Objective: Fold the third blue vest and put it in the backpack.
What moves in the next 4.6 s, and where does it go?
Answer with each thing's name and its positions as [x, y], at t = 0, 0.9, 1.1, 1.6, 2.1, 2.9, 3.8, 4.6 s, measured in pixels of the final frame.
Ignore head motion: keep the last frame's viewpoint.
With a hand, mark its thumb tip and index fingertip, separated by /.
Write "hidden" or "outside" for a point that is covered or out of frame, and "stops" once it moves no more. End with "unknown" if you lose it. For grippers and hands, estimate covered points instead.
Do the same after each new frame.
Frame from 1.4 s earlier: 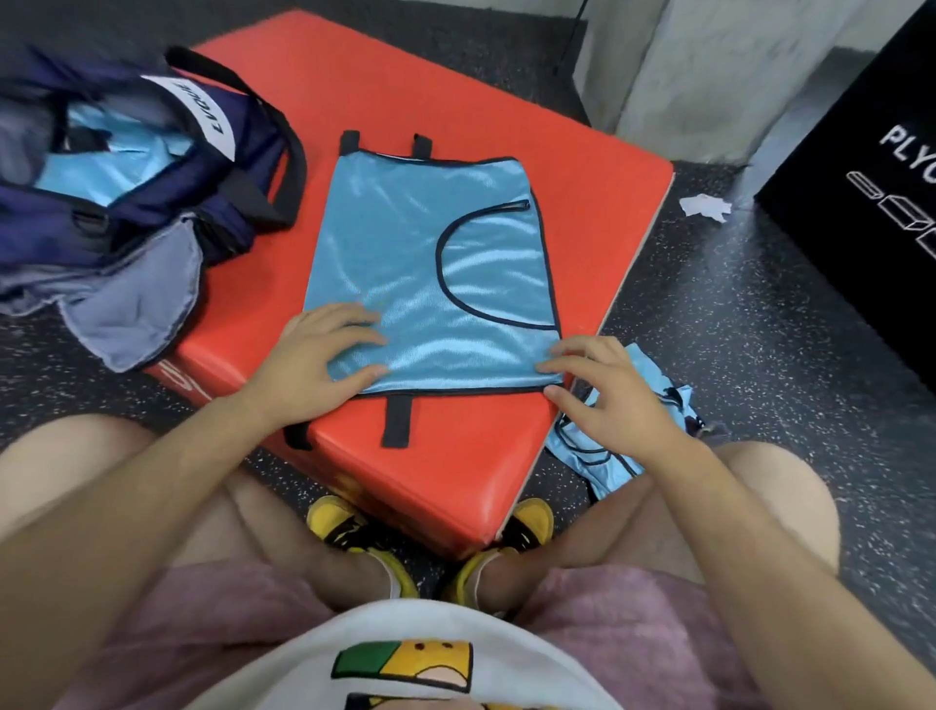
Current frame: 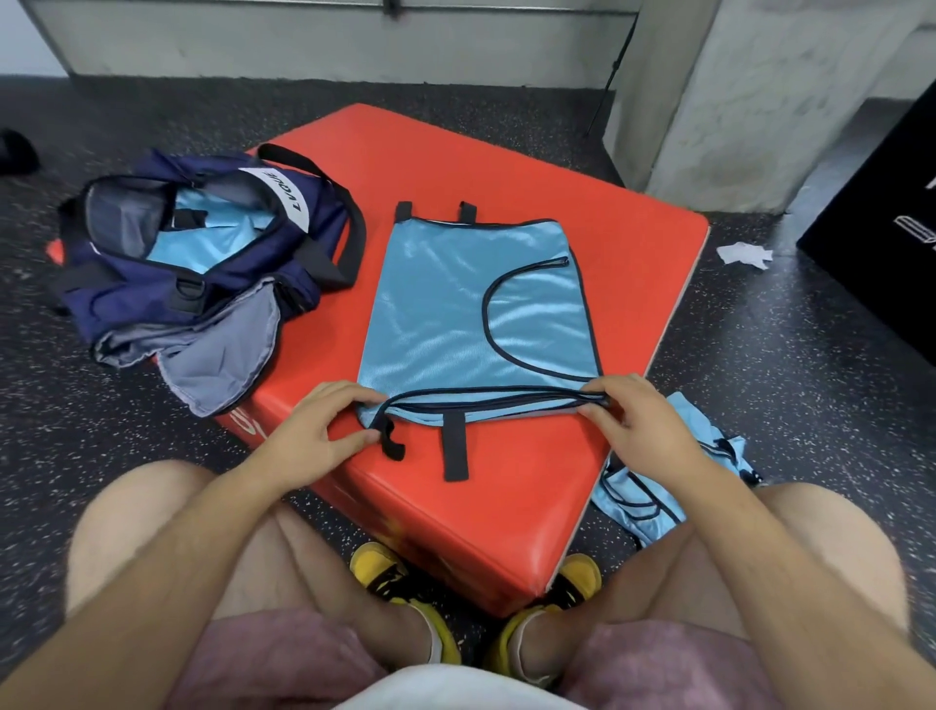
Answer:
light blue vest with black trim: [477, 322] [481, 327] [486, 318] [483, 318] [481, 315] [466, 314] [457, 355] [458, 348]
left hand: [379, 436]/[384, 401] [364, 237]/[376, 284] [409, 247]/[401, 281] [389, 272]/[414, 257] [397, 264]/[413, 246] [434, 285]/[430, 266] [465, 286]/[459, 259] [457, 314]/[450, 285]
right hand: [582, 406]/[580, 390] [580, 285]/[588, 297] [572, 273]/[580, 284] [581, 270]/[563, 273] [566, 277]/[558, 265] [492, 283]/[469, 253] [470, 280]/[468, 254] [475, 324]/[479, 315]

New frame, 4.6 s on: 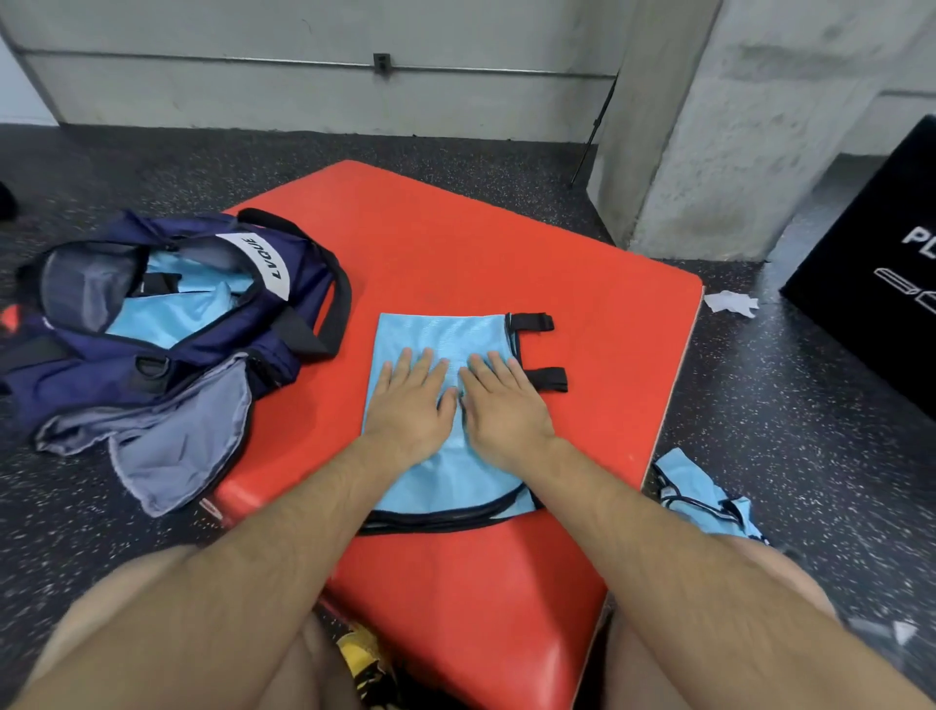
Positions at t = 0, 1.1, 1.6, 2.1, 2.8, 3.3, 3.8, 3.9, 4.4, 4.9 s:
light blue vest with black trim: [450, 425] [443, 419] [442, 411] [449, 423] [445, 422] [448, 425] [446, 412] [444, 411] [454, 415] [466, 414]
left hand: [449, 388]/[441, 355] [454, 535]/[463, 463] [445, 509]/[451, 489] [392, 453]/[397, 431] [359, 428]/[391, 426] [373, 400]/[398, 396] [397, 397]/[394, 359] [395, 397]/[387, 358] [451, 402]/[453, 364] [441, 398]/[418, 390]
right hand: [469, 401]/[472, 386] [471, 519]/[465, 448] [477, 513]/[474, 488] [520, 449]/[507, 415] [514, 428]/[488, 424] [524, 409]/[493, 392] [503, 390]/[494, 365] [500, 398]/[502, 372] [468, 406]/[477, 370] [490, 405]/[487, 381]

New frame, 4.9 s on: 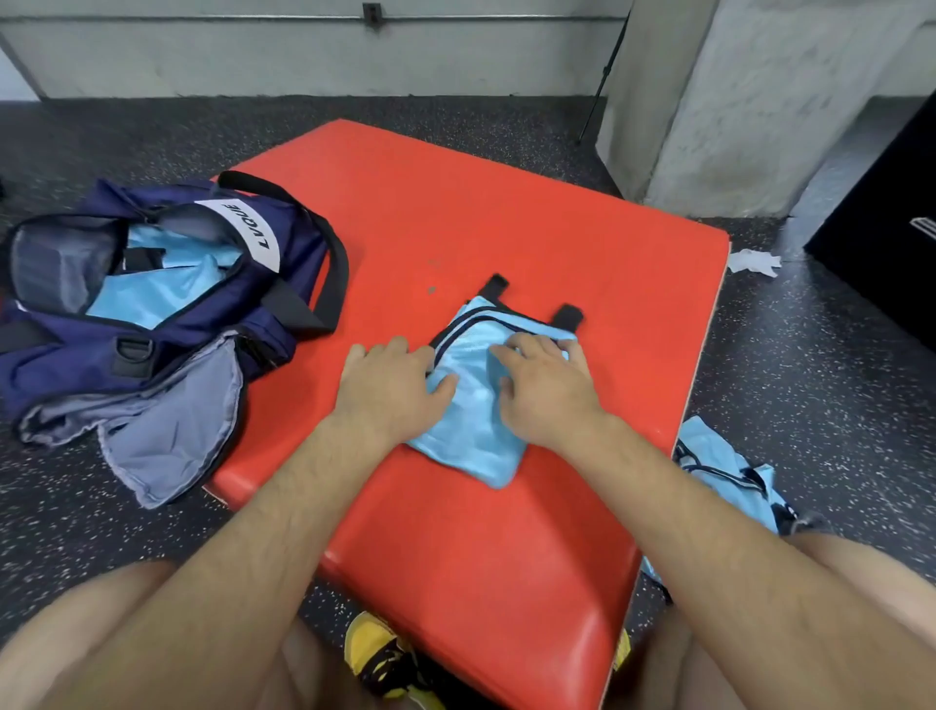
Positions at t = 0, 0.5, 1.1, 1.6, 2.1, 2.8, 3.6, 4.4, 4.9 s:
light blue vest with black trim: [477, 389] [502, 395] [516, 416] [531, 385] [532, 414] [526, 414] [528, 410] [489, 495] outside
left hand: [450, 373]/[425, 365] [482, 404]/[479, 357] [491, 494]/[502, 425] [466, 433]/[483, 408] [464, 385]/[466, 378] [479, 362]/[451, 378] [509, 399]/[509, 350] [440, 443]/[447, 420] [192, 410]/[186, 373]
right hand: [503, 379]/[498, 353] [500, 406]/[496, 360] [544, 501]/[523, 439] [563, 400]/[571, 421] [571, 403]/[577, 412] [563, 364]/[582, 405] [527, 397]/[525, 352] [535, 448]/[517, 427] [314, 403]/[282, 367]

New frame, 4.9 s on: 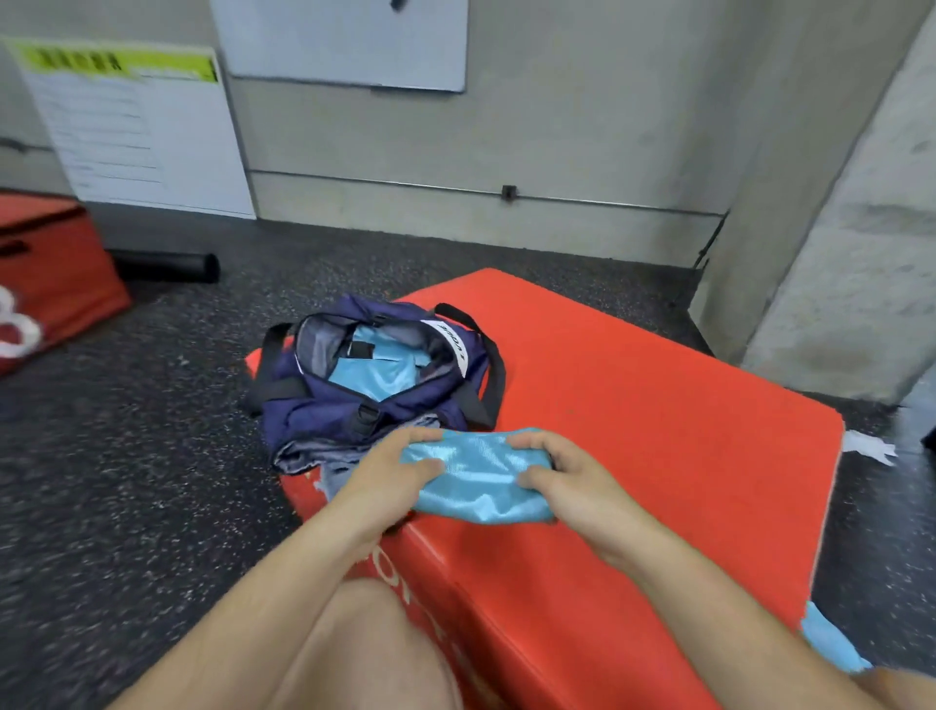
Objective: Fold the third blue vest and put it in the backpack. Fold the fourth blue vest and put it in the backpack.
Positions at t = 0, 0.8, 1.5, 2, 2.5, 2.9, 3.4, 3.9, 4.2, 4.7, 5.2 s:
light blue vest with black trim: [478, 476] [376, 360] [388, 358] [387, 354] [387, 357] [386, 344] stops
navy backpack: [374, 388] [374, 388] [374, 388] [374, 388] [374, 388] [374, 395] [388, 387] stops
left hand: [444, 463]/[447, 437] [346, 351]/[359, 337] [380, 349]/[377, 339] [392, 356]/[397, 334] [366, 343]/[369, 340] [319, 343]/[316, 334] [328, 333]/[331, 305] [425, 335]/[423, 327] [614, 371]/[611, 363] outside outside
right hand: [522, 477]/[506, 446] [394, 346]/[393, 343] [404, 343]/[404, 308] unknown

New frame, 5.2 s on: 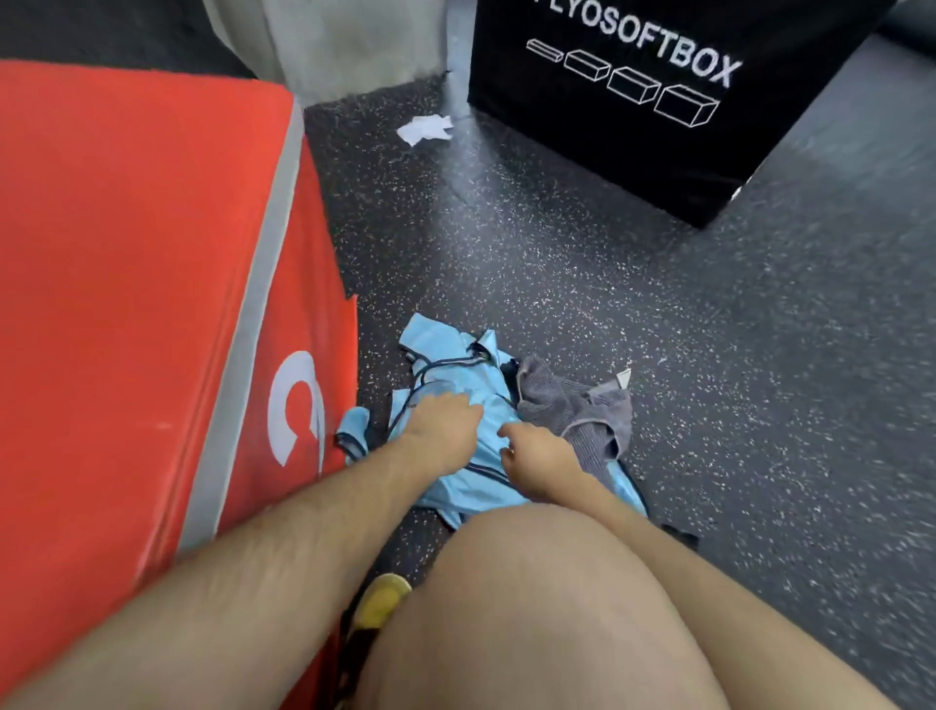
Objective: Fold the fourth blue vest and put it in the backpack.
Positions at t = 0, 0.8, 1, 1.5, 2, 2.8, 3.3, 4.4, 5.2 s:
light blue vest with black trim: [471, 457] [464, 452] [453, 470] hidden hidden hidden hidden hidden hidden
left hand: [468, 424]/[470, 416] [476, 422]/[487, 384] [462, 362]/[469, 356] unknown
right hand: [507, 447]/[502, 433] [504, 409]/[502, 415] [490, 348]/[484, 339] unknown

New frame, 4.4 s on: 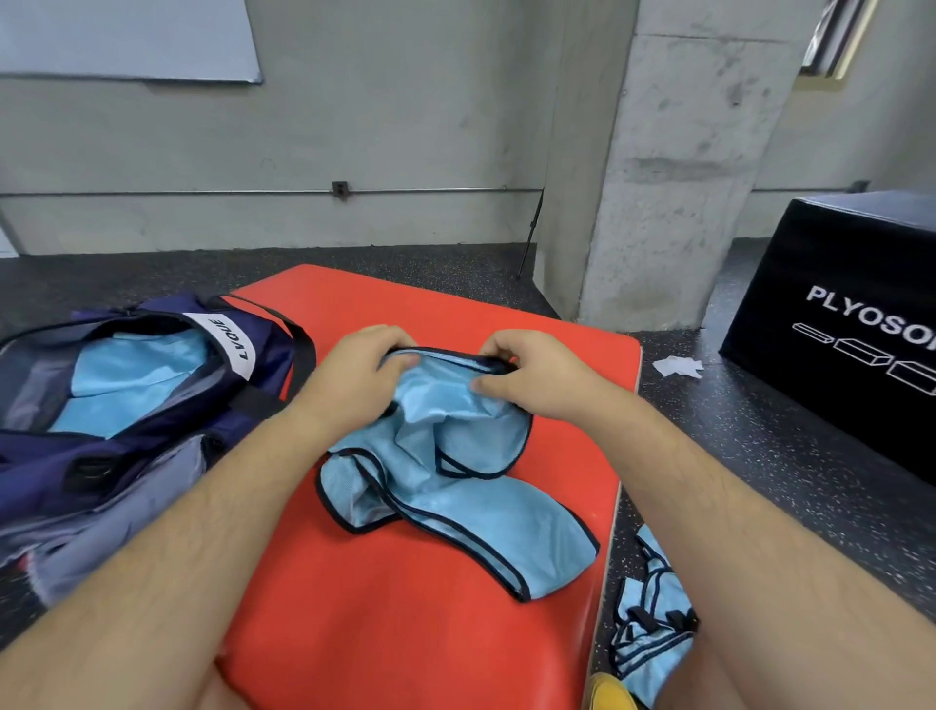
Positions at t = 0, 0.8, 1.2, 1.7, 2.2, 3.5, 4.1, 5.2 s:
light blue vest with black trim: [446, 468] [443, 464] [448, 474] [440, 472] [445, 475] [408, 461] [395, 366] [412, 415]
left hand: [411, 352]/[414, 361] [412, 364]/[411, 350] [433, 368]/[437, 354] [409, 366]/[420, 351] [422, 365]/[432, 351] [388, 308]/[392, 306] [273, 141]/[272, 121] [281, 308]/[266, 315]
right hand: [474, 383]/[481, 372] [496, 355]/[504, 335] [475, 354]/[472, 352] [478, 361]/[476, 362] [472, 358]/[466, 353] [412, 353]/[424, 366] [491, 224]/[492, 230] [490, 369]/[500, 362]

